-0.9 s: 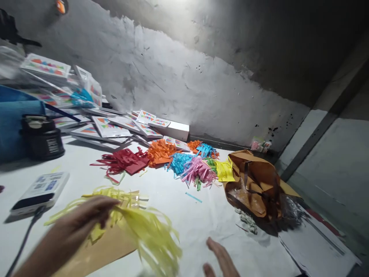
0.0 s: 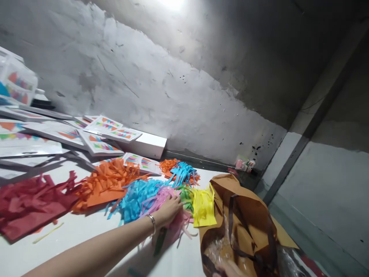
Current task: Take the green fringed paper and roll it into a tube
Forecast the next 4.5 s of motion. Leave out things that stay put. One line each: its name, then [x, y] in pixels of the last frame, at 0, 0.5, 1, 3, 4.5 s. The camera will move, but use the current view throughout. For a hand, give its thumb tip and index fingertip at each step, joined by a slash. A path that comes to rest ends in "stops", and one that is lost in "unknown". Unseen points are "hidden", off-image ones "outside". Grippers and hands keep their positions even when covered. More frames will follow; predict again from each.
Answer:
stack of green fringed paper: [186, 197] [186, 197] [184, 207] [186, 206] [187, 215]
stack of pink fringed paper: [167, 205] [160, 213] [160, 212] [158, 222] [158, 222]
left hand: [183, 212]/[182, 209] [150, 220]/[161, 221] [158, 217]/[158, 221] unknown

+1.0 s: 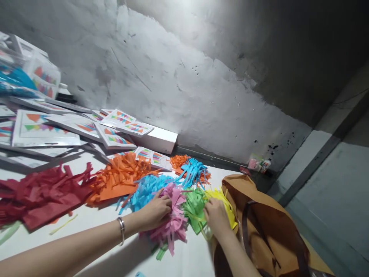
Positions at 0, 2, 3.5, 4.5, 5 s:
green fringed paper sheet: hidden hidden [203, 224] [212, 237] [211, 264]
stack of green fringed paper: [195, 208] [198, 206] [198, 217] [186, 182] [189, 148]
stack of pink fringed paper: [171, 213] [169, 223] stops
right hand: [205, 213]/[206, 214] [206, 220]/[202, 222] [217, 224]/[219, 211] [229, 240]/[224, 220] unknown

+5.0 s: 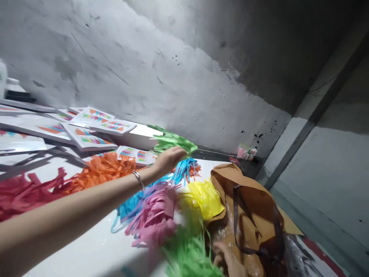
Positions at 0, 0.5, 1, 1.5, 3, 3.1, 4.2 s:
green fringed paper sheet: [199, 246] outside outside hidden hidden hidden hidden
stack of green fringed paper: [173, 142] [187, 202] stops
left hand: [189, 157]/[186, 157] outside/[203, 259] outside unknown

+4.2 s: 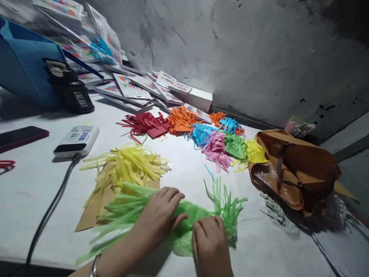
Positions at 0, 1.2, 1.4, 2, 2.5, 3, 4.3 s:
green fringed paper sheet: [179, 217] [178, 219] [180, 223] [181, 221] [180, 226] [180, 226] [186, 227]
left hand: [180, 212]/[182, 205] [183, 231]/[181, 236] [171, 221]/[171, 231] [172, 217]/[173, 214] [173, 228]/[167, 237] [169, 219]/[171, 225] [183, 230]/[175, 236]
right hand: [199, 227]/[191, 231] [195, 238]/[189, 234] [201, 231]/[195, 236] [192, 229]/[187, 240] [197, 237]/[189, 239] [196, 230]/[189, 229] [203, 230]/[197, 235]

